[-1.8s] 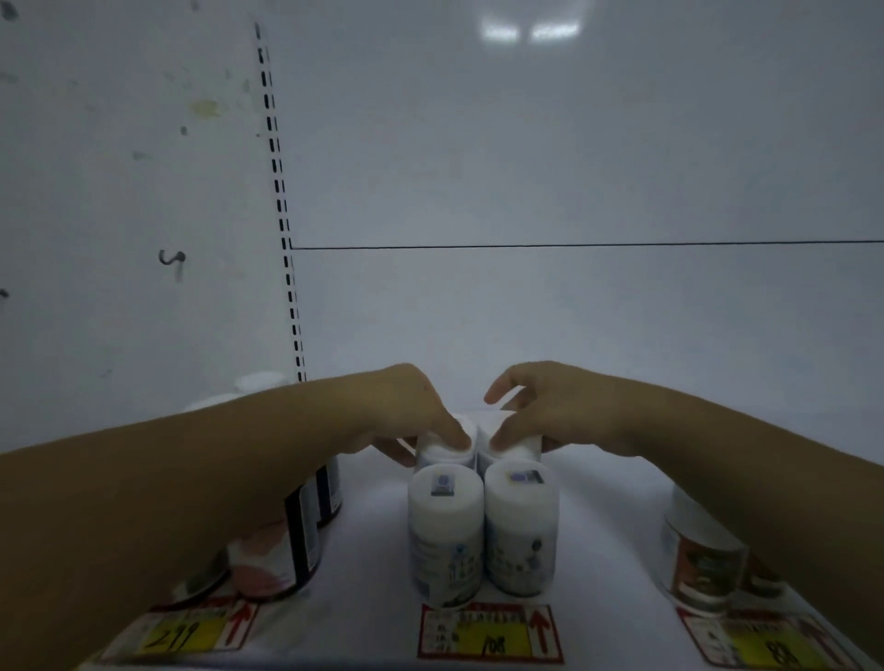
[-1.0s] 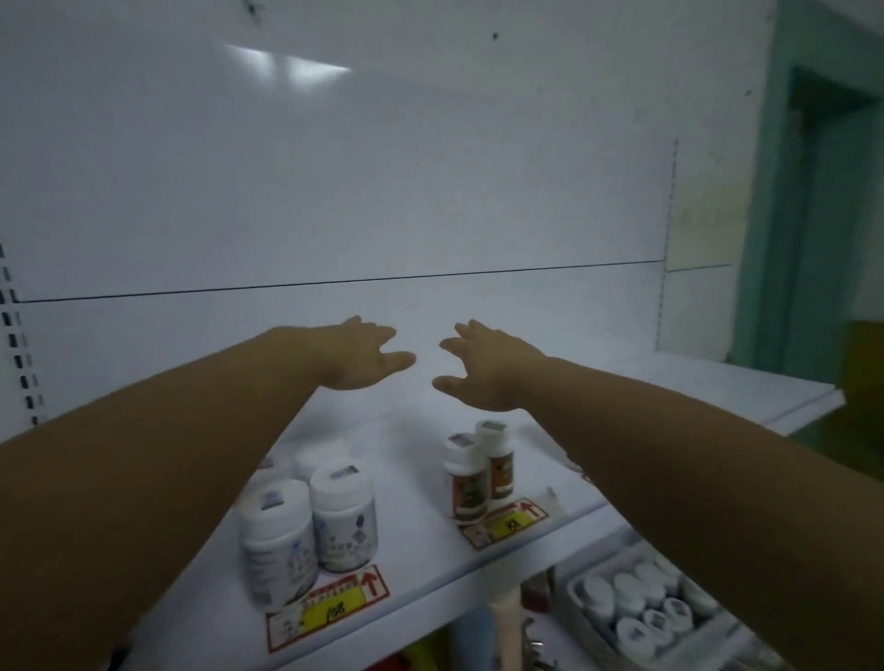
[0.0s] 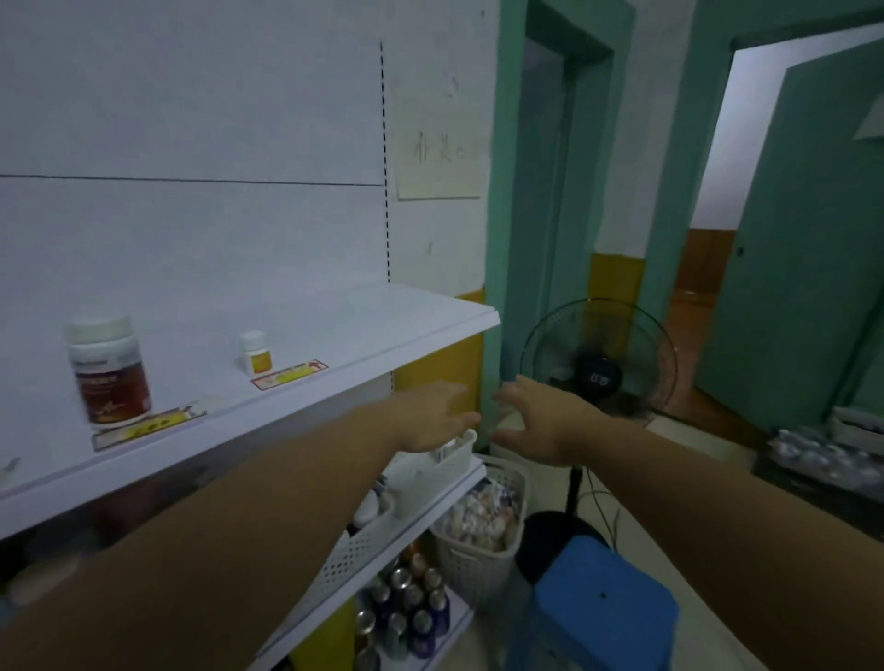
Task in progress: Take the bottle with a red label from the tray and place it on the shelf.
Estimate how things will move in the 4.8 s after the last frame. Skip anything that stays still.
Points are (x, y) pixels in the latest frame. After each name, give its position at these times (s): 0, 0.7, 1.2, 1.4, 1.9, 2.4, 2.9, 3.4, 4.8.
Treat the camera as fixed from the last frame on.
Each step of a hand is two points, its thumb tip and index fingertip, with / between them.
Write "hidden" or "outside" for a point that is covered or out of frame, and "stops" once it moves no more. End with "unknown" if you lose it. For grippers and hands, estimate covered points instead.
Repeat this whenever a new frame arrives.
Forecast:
white bottle with orange and green label: (447, 443) (447, 443) (429, 442) (420, 441) (397, 439) (402, 457) (389, 442) (355, 418) outside
white bottle with red label: (353, 527) (353, 527) (353, 527) (353, 527) (353, 527) (365, 513) (355, 480) (310, 475) outside
left hand: (478, 415)/(463, 384) (379, 443)/(371, 433) (416, 441)/(401, 432) (430, 447)/(415, 437) (362, 475)/(347, 457) (381, 503)/(354, 494) (357, 429)/(345, 443) (305, 406)/(280, 419) outside
right hand: (481, 428)/(489, 388) (439, 438)/(435, 425) (456, 438)/(437, 425) (449, 442)/(433, 429) (401, 435)/(396, 423) (397, 440)/(397, 429) (382, 408)/(367, 422) (353, 378)/(318, 409) outside

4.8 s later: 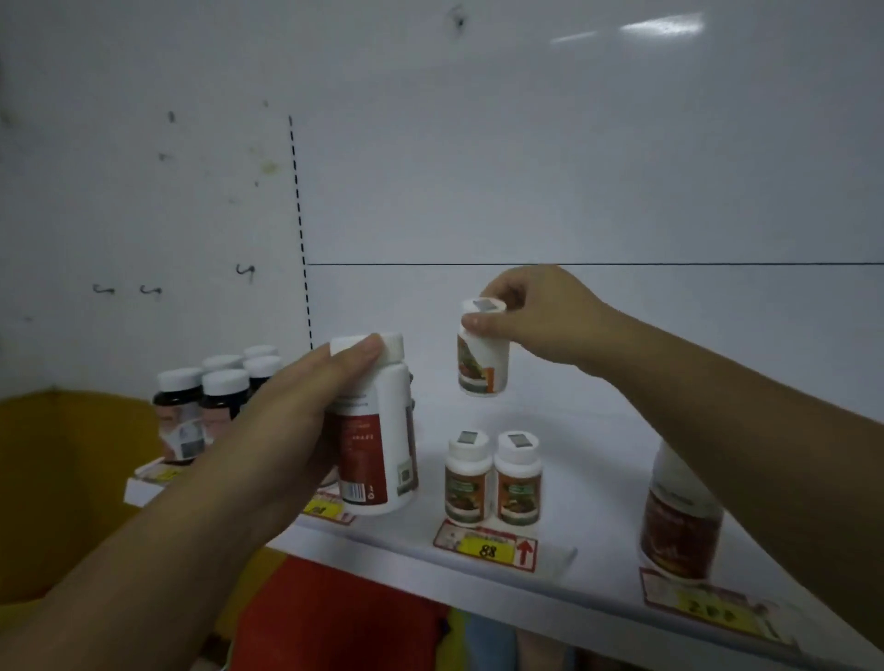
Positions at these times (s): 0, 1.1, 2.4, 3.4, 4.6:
white bottle with orange and green label: (482, 347) hidden (488, 431) stops
white bottle with red label: (373, 423) (443, 394) (799, 494) (775, 521) (775, 521)
left hand: (378, 355)/(406, 364) (411, 315)/(489, 326) (712, 459)/(718, 412) outside outside
right hand: (459, 315)/(473, 310) (458, 294)/(452, 304) (791, 448)/(782, 428) outside outside

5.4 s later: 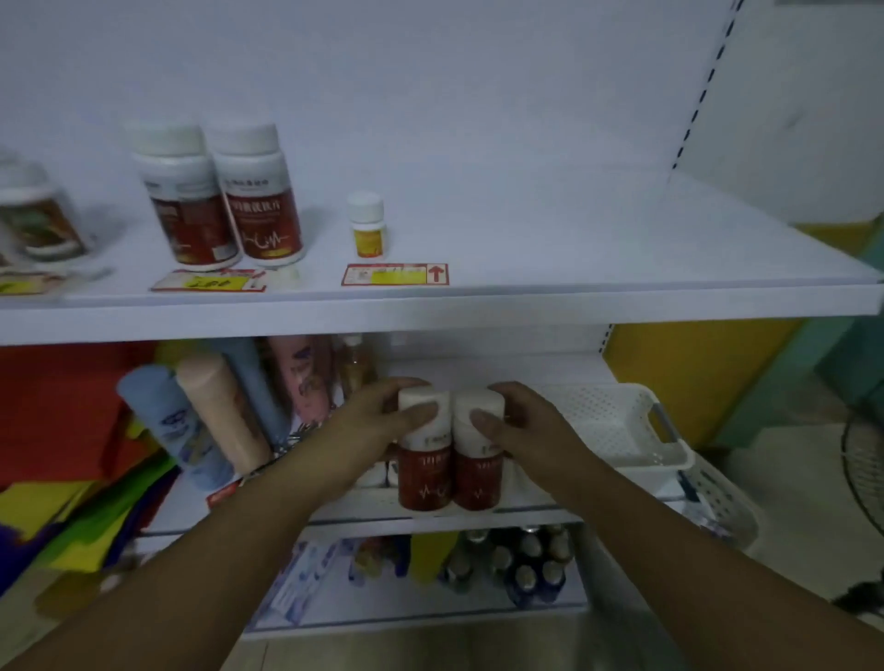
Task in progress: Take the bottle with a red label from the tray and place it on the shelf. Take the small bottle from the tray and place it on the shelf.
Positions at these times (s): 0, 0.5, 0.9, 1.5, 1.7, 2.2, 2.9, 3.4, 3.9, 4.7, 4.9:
white bottle with red label: (424, 450) (299, 535) outside (90, 31) (178, 103) (217, 144) hidden hidden hidden hidden (192, 120)
white bottle with red label: (478, 450) (467, 437) (180, 153) (311, 64) (311, 119) (286, 155) hidden hidden (282, 199) stops
white bottle with orange and green label: (388, 486) (388, 486) (388, 486) (388, 486) (388, 486) (388, 486) (388, 486) (388, 486) (404, 469) (392, 449) (323, 468)
white bottle with orange and green label: (436, 475) (436, 475) (436, 475) (436, 475) (436, 475) (436, 475) (436, 475) (436, 475) (436, 475) (443, 433) (395, 455)
left hand: (431, 406)/(436, 388) (272, 400)/(317, 326) outside outside (179, 72)/(183, 58) (215, 133)/(229, 137) (254, 62)/(262, 26) (355, 470)/(364, 476) (402, 475)/(403, 451) (403, 438)/(395, 429) (305, 430)/(329, 412)
right hand: (467, 412)/(473, 402) (439, 316)/(396, 256) unknown

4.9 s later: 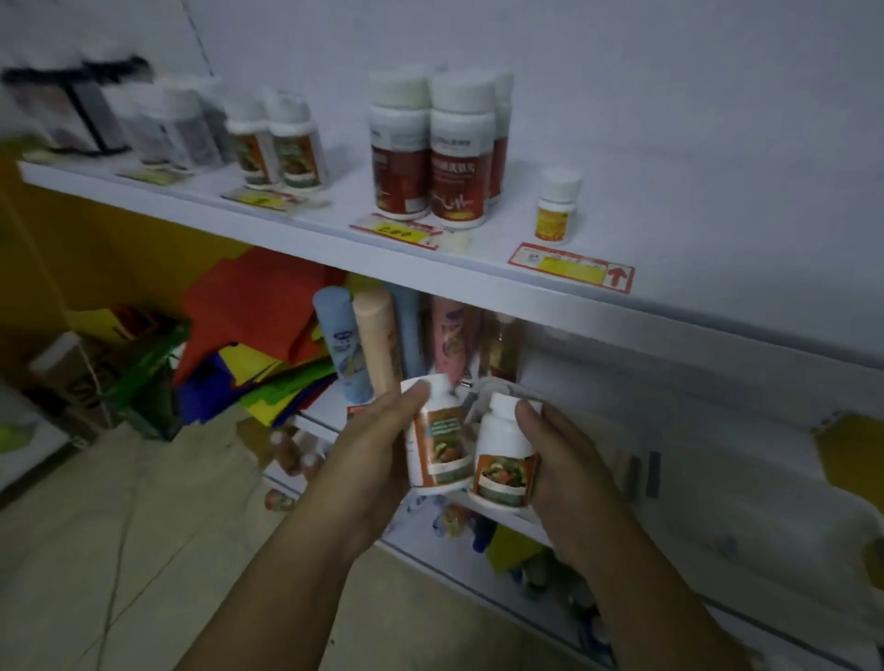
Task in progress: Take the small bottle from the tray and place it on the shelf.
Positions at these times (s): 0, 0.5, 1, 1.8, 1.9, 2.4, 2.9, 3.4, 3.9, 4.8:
white bottle with orange and green label: (435, 434) outside outside (276, 46) (289, 79) (319, 108) (322, 103) (322, 103) (322, 103) hidden
white bottle with orange and green label: (506, 452) outside (41, 82) (331, 75) (330, 96) (331, 116) (331, 127) stops
small bottle with yellow label: (578, 451) (578, 451) (578, 451) (578, 451) (578, 451) (578, 451) (578, 451) (578, 451) (578, 451) (588, 432)
left hand: (430, 393)/(457, 384) outside/(26, 329) outside (285, 18)/(293, 5) (302, 54)/(305, 41) (331, 102)/(342, 101) (317, 13)/outside (347, 136)/(361, 138) (471, 391)/(485, 385) (587, 462)/(576, 429)
right hand: (505, 409)/(487, 402) outside outside/(67, 34) (310, 36)/(338, 48) (312, 69)/(335, 80) (316, 110)/(331, 112) (353, 31)/outside (316, 229)/(345, 192) (561, 446)/(568, 430) (605, 463)/(602, 443)

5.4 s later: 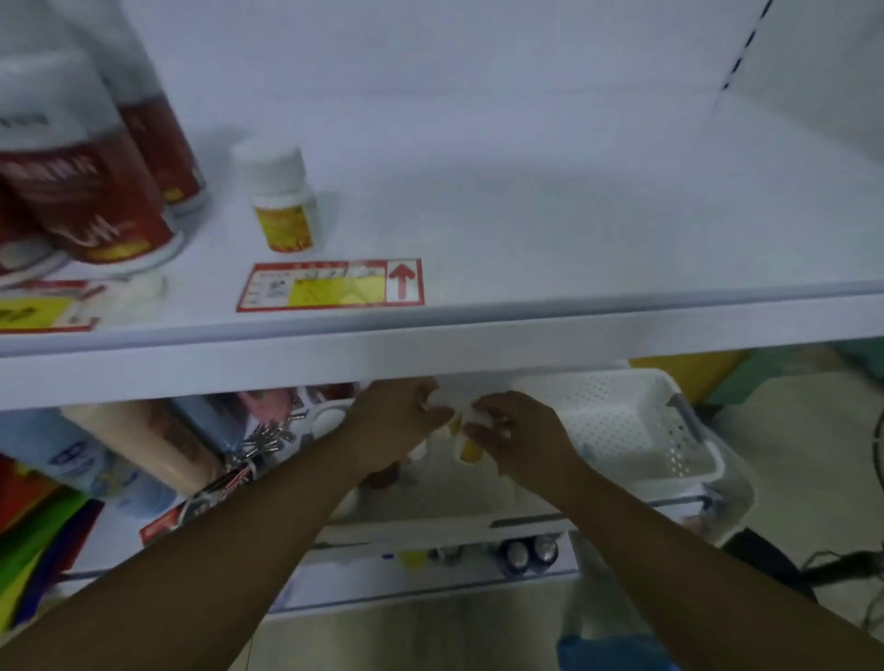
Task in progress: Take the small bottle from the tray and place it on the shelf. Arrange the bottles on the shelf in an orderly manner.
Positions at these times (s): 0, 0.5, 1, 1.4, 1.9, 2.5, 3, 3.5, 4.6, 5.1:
small bottle with yellow label: (445, 412) (441, 561) outside (270, 116) (281, 155) stops
small bottle with yellow label: (472, 436) (577, 578) (375, 175) (342, 202) stops
wide white bottle with grey label: (336, 488) (336, 488) (336, 488) (336, 488) (336, 488) (336, 488) (344, 482) (351, 476) hidden hidden
white bottle with red label: (383, 470) (383, 470) (383, 470) (383, 470) (383, 470) (383, 470) (383, 470) (385, 448) hidden hidden
left hand: (452, 410)/(449, 411) (417, 467)/(439, 456) outside (291, 99)/(290, 90) (347, 35)/(340, 45) (498, 377)/(499, 254) (355, 485)/(353, 438) (358, 507)/(346, 454) unknown
right hand: (463, 427)/(470, 408) (515, 537)/(517, 488) (319, 164)/(358, 121) (309, 210)/(325, 158) outside/(363, 42) (571, 372)/(547, 255) (465, 493)/(457, 444) (369, 463)/(385, 415) unknown

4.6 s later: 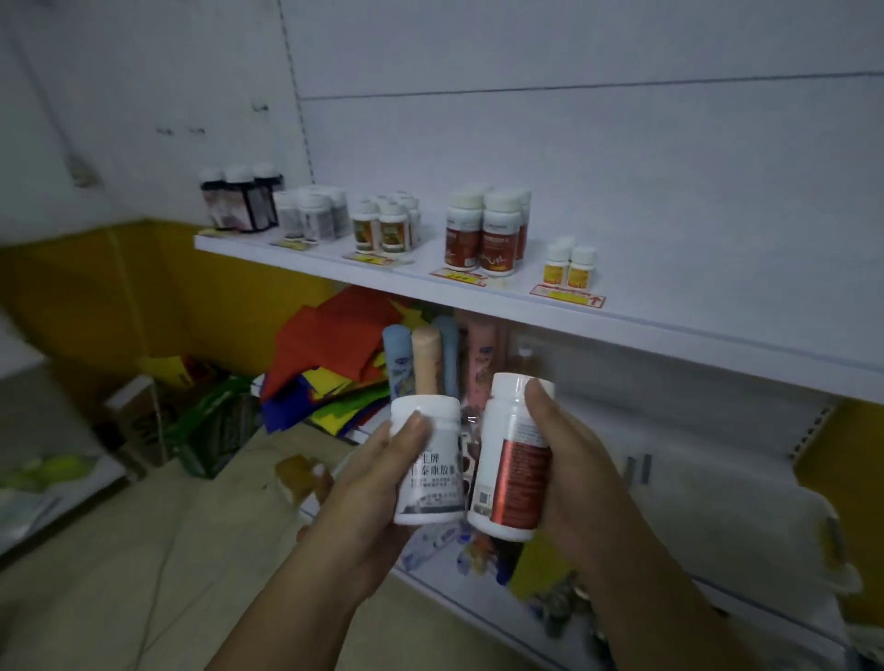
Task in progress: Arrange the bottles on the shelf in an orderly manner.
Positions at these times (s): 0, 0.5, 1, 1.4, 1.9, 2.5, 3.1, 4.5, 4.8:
wide white bottle with grey label: (427, 459) (197, 365) (188, 320) (219, 297) (296, 295) (401, 164) (404, 137) (312, 145) (336, 181)
white bottle with red label: (512, 457) (335, 378) (326, 327) (309, 307) (380, 304) (522, 114) (506, 186) hidden hidden
left hand: (428, 427)/(458, 415) (170, 327)/(232, 334) (156, 282)/(216, 291) (190, 251)/(260, 257) (279, 254)/(329, 248) (389, 140)/(410, 132) (389, 120)/(420, 105) (310, 141)/(324, 122) (332, 170)/(349, 166)
right hand: (523, 397)/(482, 403) (339, 295)/(290, 319) (339, 240)/(294, 275) (293, 227)/(273, 237) (343, 214)/(374, 231) (520, 41)/(525, 61) (486, 175)/(493, 169) (304, 136)/(307, 127) (329, 168)/(336, 165)

